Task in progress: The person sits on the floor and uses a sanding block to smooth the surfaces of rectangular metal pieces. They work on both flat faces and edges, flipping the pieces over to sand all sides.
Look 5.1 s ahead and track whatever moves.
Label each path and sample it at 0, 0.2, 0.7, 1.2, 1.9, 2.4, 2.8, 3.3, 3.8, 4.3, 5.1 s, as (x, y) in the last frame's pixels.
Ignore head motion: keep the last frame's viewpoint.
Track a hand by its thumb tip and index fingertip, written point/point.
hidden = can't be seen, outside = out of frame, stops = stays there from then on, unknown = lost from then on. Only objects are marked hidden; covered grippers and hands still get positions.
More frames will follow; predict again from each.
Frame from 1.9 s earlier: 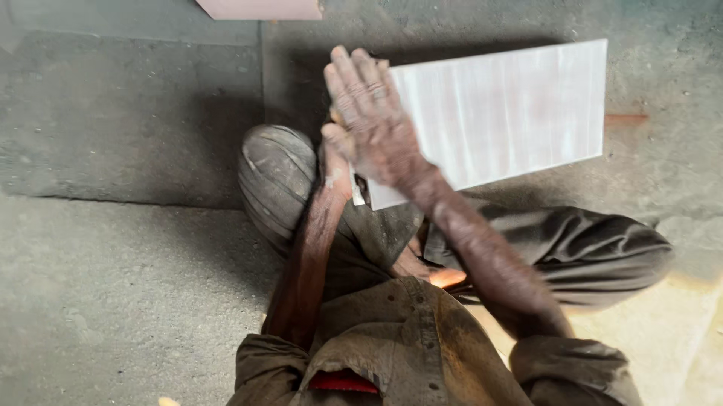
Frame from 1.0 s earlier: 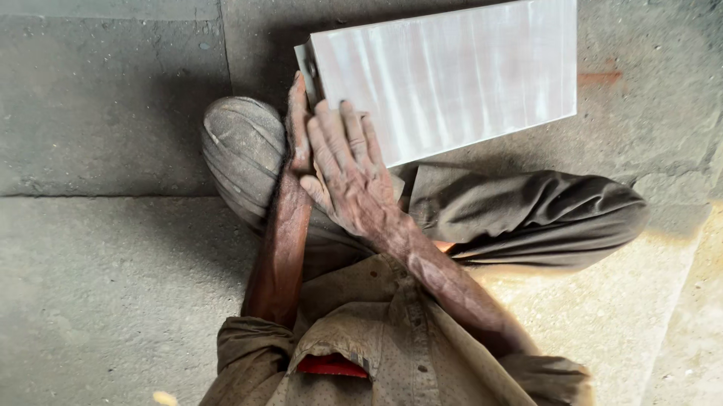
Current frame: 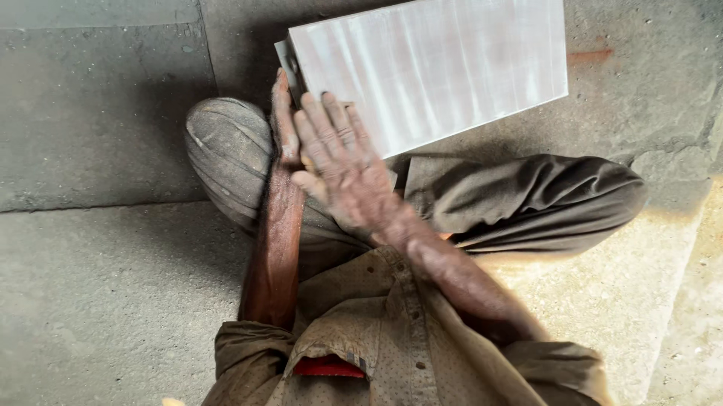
small yellowish sanding block: (331, 147) hidden hidden hidden (331, 48) (368, 47) (366, 105) (354, 43) (376, 131) (402, 155) (382, 82)
left hand: (283, 94)/(292, 54) (279, 78)/(297, 74) (281, 81)/(300, 74) (278, 82)/(296, 76) (278, 88)/(297, 84) (295, 77)/(324, 72) (310, 69)/(339, 62) (312, 60)/(343, 46) (316, 55)/(351, 46) (315, 57)/(343, 50) (315, 57)/(346, 50)
right hand: (351, 142)/(361, 91) (487, 61)/(530, 30) (495, 78)/(534, 47) (497, 41)/(543, 16) (339, 49)/outside (350, 54)/outside (330, 137)/(340, 64) (334, 101)/(350, 37) (332, 125)/(349, 58) (357, 148)/(379, 86) (354, 116)/(374, 57)

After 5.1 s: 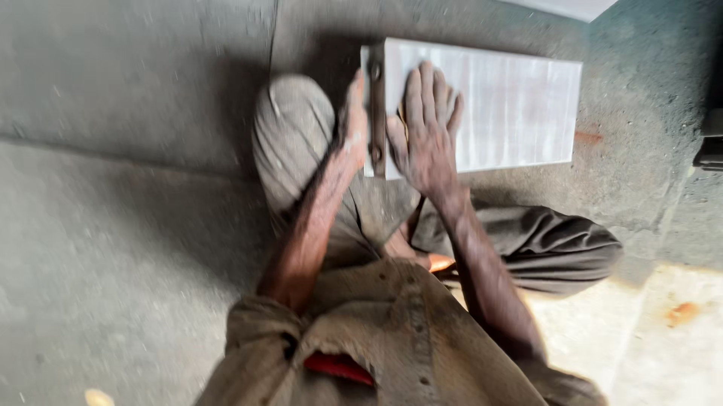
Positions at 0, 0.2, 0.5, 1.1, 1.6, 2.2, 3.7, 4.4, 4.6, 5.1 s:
small yellowish sanding block: (423, 115) (429, 175) (428, 102) (432, 175) (444, 145) (447, 171) (538, 173) (379, 140) (553, 120) (565, 100)
left hand: (357, 79)/(382, 81) (355, 80)/(375, 76) (351, 82)/(364, 77) (348, 86)/(360, 79) (347, 87)/(363, 83) (341, 85)/(358, 85) (319, 85)/(330, 84) (316, 86)/(336, 83) (311, 93)/(328, 92) (317, 96)/(336, 93)
right hand: (392, 137)/(419, 92) (396, 155)/(422, 111) (393, 122)/(424, 81) (396, 162)/(426, 120) (407, 149)/(441, 107) (421, 162)/(450, 128) (512, 145)/(548, 142) (388, 147)/(423, 102) (503, 88)/(542, 75) (521, 66)/(556, 53)

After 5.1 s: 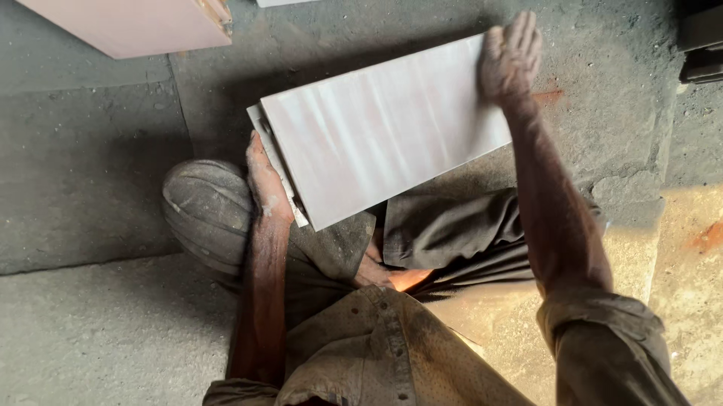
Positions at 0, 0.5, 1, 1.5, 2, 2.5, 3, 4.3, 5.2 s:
small yellowish sanding block: (513, 54) hidden hidden hidden hidden hidden hidden (318, 93) (309, 104)
left hand: (252, 137)/(275, 121) (272, 127)/(292, 122) (273, 128)/(283, 119) (262, 123)/(285, 112) (261, 122)/(277, 112) (255, 124)/(275, 111) (254, 125)/(270, 114) (266, 126)/(298, 121) (296, 104)/(318, 90)
right hand: (453, 34)/(490, 4) (417, 60)/(446, 24) (445, 66)/(476, 41) (453, 124)/(484, 98) (480, 104)/(516, 84) (457, 121)/(491, 96) (429, 130)/(459, 93) (303, 124)/(316, 65) (274, 140)/(277, 71)

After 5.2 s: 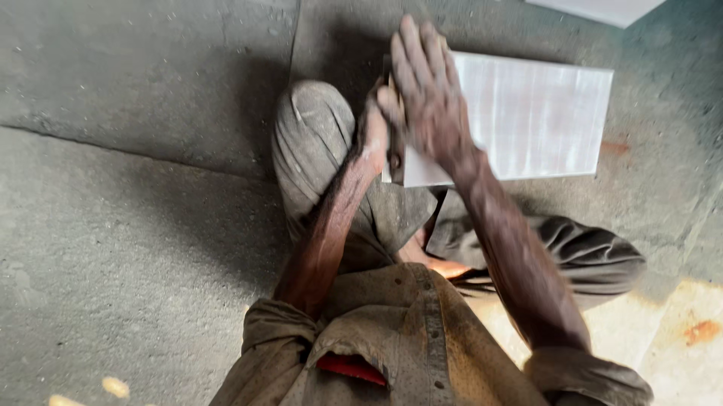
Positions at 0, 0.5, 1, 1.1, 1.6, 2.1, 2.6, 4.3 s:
small yellowish sanding block: (418, 81) (435, 87) (434, 155) (433, 124) (428, 128) (422, 101) hidden (454, 138)
left hand: (380, 85)/(399, 81) (378, 82)/(402, 78) (374, 84)/(396, 83) (378, 84)/(406, 94) (373, 90)/(398, 85) (372, 88)/(387, 86) (373, 87)/(383, 86) (354, 84)/(370, 85)
right hand: (375, 101)/(399, 42) (400, 121)/(426, 68) (398, 152)/(420, 105) (397, 132)/(424, 89) (389, 127)/(410, 76) (407, 116)/(430, 72) (482, 80)/(514, 44) (434, 145)/(468, 106)

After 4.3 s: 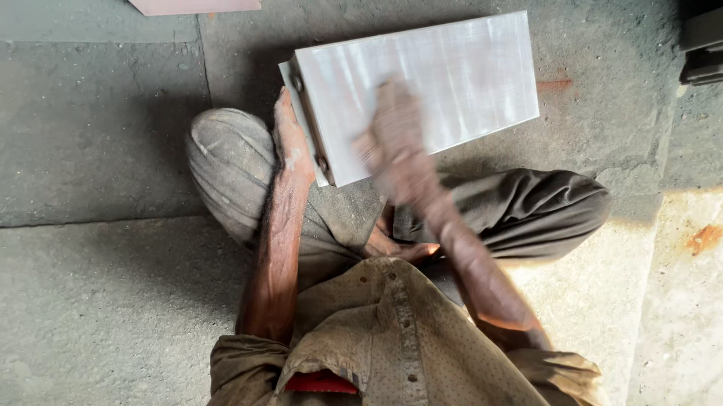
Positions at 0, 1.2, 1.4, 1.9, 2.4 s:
small yellowish sanding block: (392, 118) (490, 146) (487, 132) (488, 145) (314, 84)
left hand: (281, 92)/(303, 88) (270, 103)/(287, 93) (266, 103)/(287, 93) (266, 98)/(291, 91) (271, 97)/(300, 87)
right hand: (375, 131)/(394, 83) (472, 119)/(503, 100) (469, 135)/(497, 116) (472, 135)/(498, 112) (296, 118)/(309, 58)

